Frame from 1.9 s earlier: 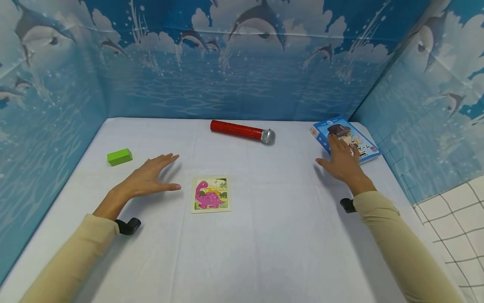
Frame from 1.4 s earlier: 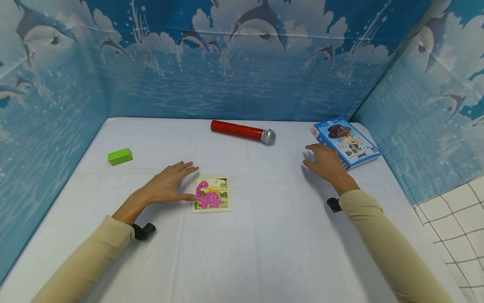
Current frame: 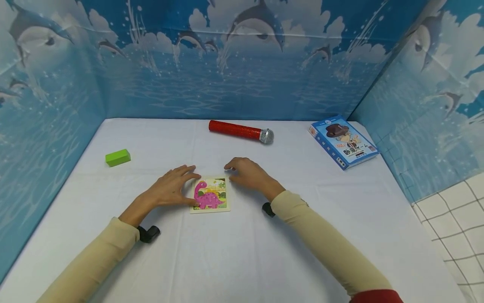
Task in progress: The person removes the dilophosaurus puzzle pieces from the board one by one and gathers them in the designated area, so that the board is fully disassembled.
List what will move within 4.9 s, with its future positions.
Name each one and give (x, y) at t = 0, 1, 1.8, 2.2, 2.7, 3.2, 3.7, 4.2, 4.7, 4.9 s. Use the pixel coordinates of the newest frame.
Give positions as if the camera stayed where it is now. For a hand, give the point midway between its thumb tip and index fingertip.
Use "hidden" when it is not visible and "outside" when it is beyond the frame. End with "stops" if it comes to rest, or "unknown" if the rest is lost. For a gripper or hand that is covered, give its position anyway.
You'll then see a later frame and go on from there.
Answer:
puzzle piece with pink dinosaur head: (200, 183) (201, 184) (199, 185) (198, 183) (198, 182) (198, 182) (199, 181) (208, 179) (237, 179) (241, 180)
right hand: (235, 173) (207, 185) (209, 185) (207, 184) (206, 185) (205, 181) (205, 180) (214, 174) (242, 173) (245, 174)

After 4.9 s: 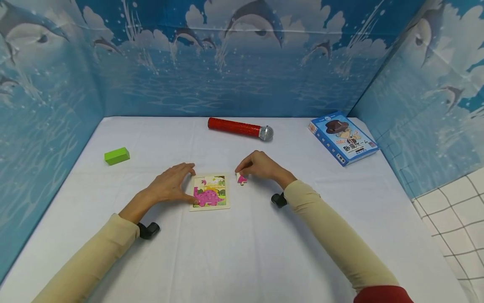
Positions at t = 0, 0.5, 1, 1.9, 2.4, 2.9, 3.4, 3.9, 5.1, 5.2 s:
right hand: (246, 173) (247, 173) (247, 174) (248, 176) (247, 176) (242, 173) (227, 174) (222, 179) stops

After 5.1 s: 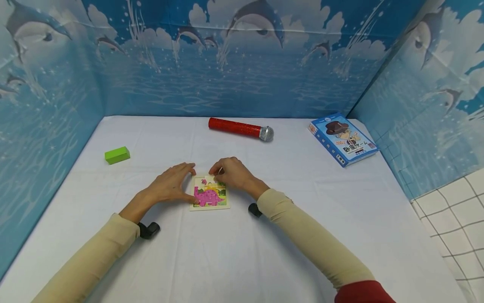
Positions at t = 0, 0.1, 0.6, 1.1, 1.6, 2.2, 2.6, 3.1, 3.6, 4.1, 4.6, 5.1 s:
pale puzzle piece with pink tab: (209, 179) (209, 179) (208, 180) (215, 177) (230, 178) (255, 178) (258, 178) (257, 178) (257, 179) (257, 180) (257, 180) hidden
right hand: (220, 176) (219, 176) (218, 177) (225, 174) (239, 174) (264, 174) (267, 174) (266, 174) (266, 174) (266, 175) (266, 175) (252, 172)

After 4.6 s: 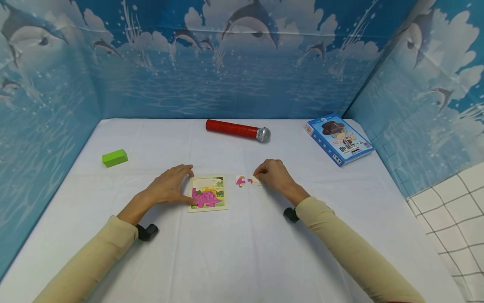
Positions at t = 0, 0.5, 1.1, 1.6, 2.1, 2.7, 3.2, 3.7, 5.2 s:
puzzle piece with green leaves: (219, 182) (219, 182) (219, 182) (219, 183) (218, 183) (218, 183) (219, 182) (240, 180) (274, 182)
right hand: (263, 175) (250, 173) (228, 180) (226, 182) (226, 183) (225, 182) (226, 178) (247, 174) (281, 177)

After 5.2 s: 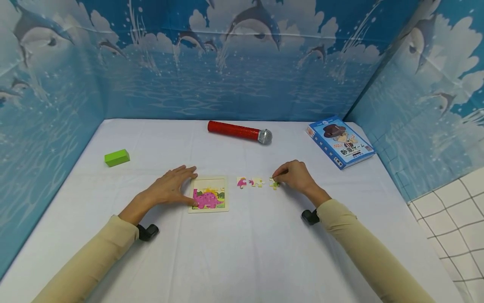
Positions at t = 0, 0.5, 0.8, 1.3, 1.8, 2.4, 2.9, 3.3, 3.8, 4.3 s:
puzzle piece with pink dinosaur neck: (198, 194) (198, 194) (198, 194) (198, 194) (198, 194) (198, 193) (198, 192) (202, 189) (231, 192) (242, 195)
right hand: (282, 178) (274, 175) (258, 173) (224, 182) (208, 191) (206, 191) (205, 188) (212, 184) (240, 188) (250, 191)

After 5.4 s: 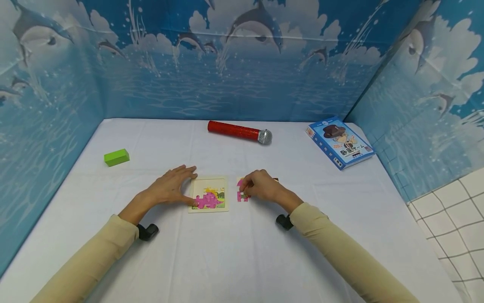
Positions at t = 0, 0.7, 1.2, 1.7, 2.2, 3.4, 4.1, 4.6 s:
right hand: (250, 192) (232, 187) (219, 189) (219, 189) (219, 188) (216, 186) (217, 185) (226, 183)

